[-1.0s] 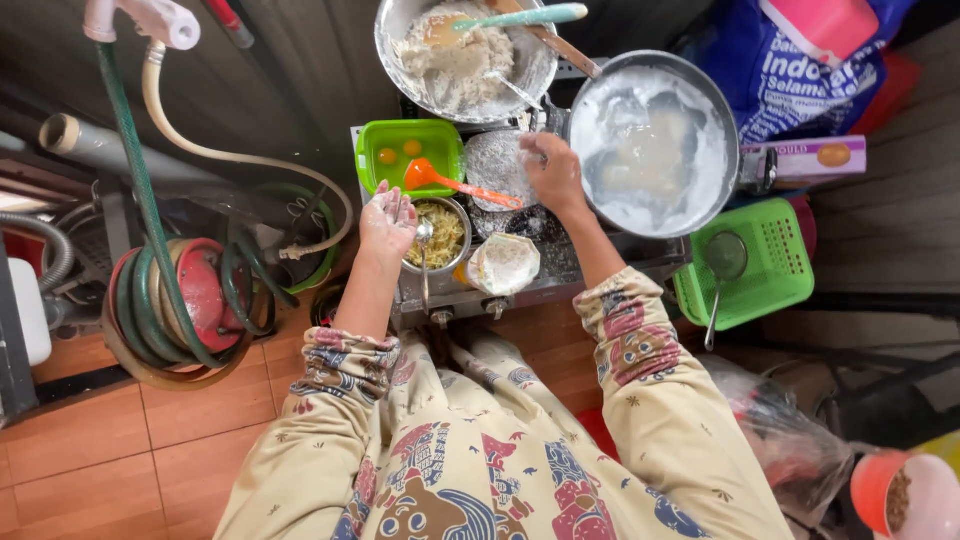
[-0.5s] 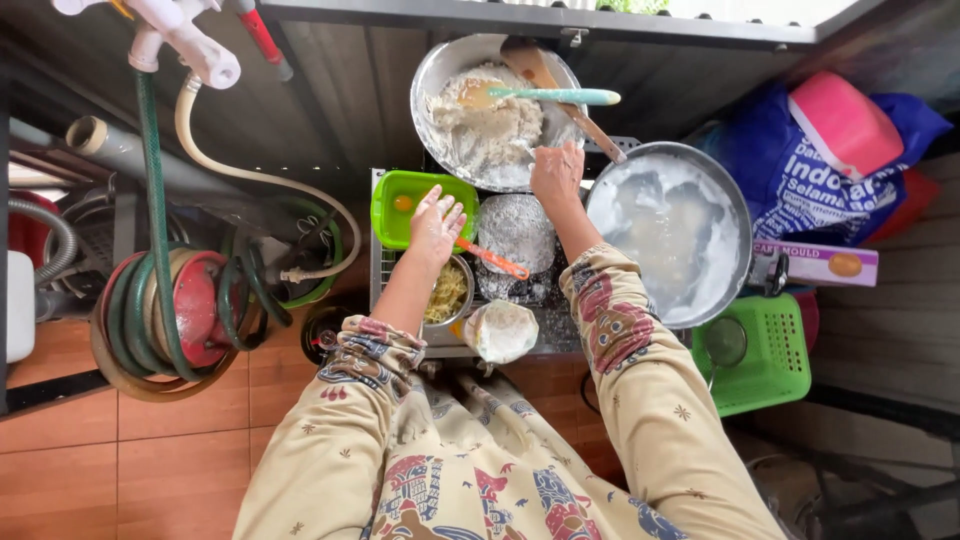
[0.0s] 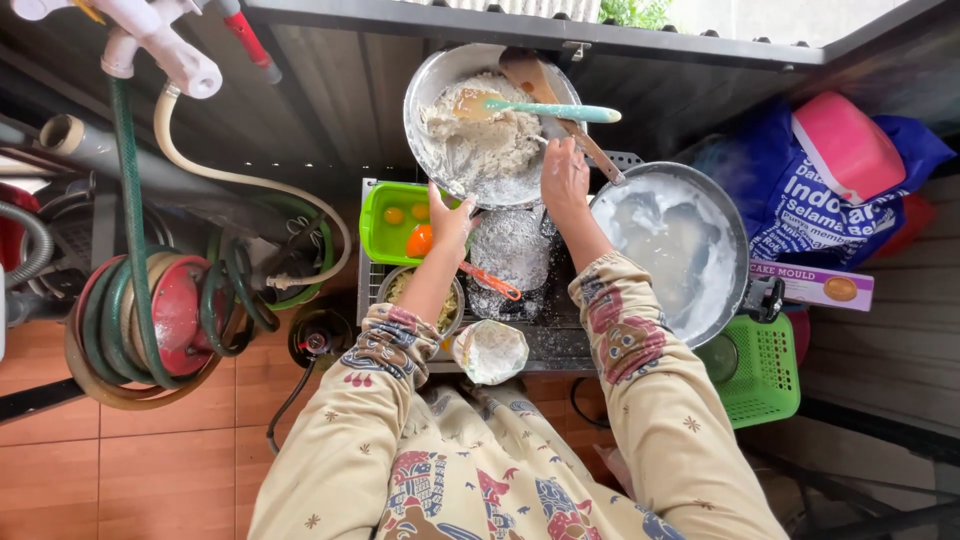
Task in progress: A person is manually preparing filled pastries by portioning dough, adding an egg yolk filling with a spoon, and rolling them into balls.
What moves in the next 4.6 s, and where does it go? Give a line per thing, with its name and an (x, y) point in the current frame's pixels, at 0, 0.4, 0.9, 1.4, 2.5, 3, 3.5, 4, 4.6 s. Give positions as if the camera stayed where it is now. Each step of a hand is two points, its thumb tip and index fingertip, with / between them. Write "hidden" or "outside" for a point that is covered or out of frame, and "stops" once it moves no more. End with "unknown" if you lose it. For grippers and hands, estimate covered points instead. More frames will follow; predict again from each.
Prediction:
metal dough spoon: (540, 141) (529, 153) (487, 164) (506, 168) (528, 263) (543, 256) (547, 214) (535, 153) (532, 170)
small lump of dough: hidden hidden (464, 161) (477, 148) (509, 262) (504, 256) stops
left hand: (470, 197)/(428, 180) (470, 199)/(429, 183) (473, 200)/(432, 186) (470, 205)/(426, 176) (425, 268)/(389, 237) (426, 267)/(395, 241) (425, 259)/(402, 239) (408, 255)/(397, 236) (408, 252)/(392, 237)
right hand: (559, 160)/(555, 157) (536, 172)/(534, 174) (504, 176)/(499, 179) (519, 183)/(515, 178) (548, 285)/(545, 281) (559, 282)/(559, 276) (565, 242)/(563, 232) (563, 172)/(555, 168) (529, 192)/(533, 174)

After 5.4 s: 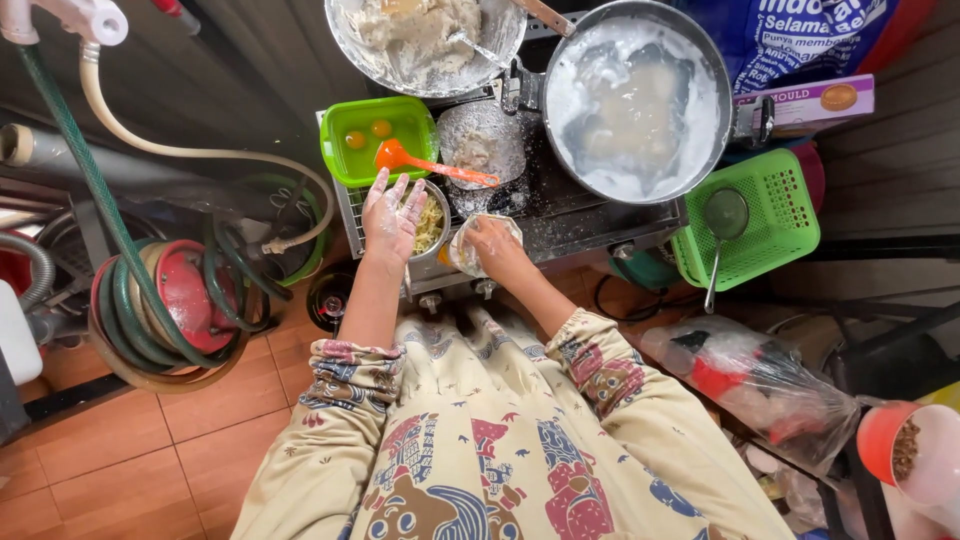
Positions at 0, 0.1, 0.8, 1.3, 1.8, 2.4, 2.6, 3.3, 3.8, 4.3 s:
small lump of dough: (474, 148) (474, 148) (474, 148) (468, 150) (473, 147) (474, 152) (478, 129) (483, 166) (464, 135) (469, 143)
left hand: (397, 185)/(381, 172) (398, 186)/(382, 172) (396, 179)/(382, 166) (392, 171)/(376, 162) (393, 168)/(380, 159) (397, 168)/(383, 158) (418, 149)/(416, 142) (444, 131)/(479, 154) (446, 108)/(485, 116) (455, 115)/(502, 124)
right hand: (482, 246)/(470, 244) (480, 242)/(474, 243) (495, 202)/(496, 188) (485, 176)/(463, 155) (477, 165)/(461, 134) (483, 164)/(466, 144) (470, 143)/(478, 114) (492, 90)/(490, 123) (455, 123)/(460, 81) (456, 134)/(455, 129)

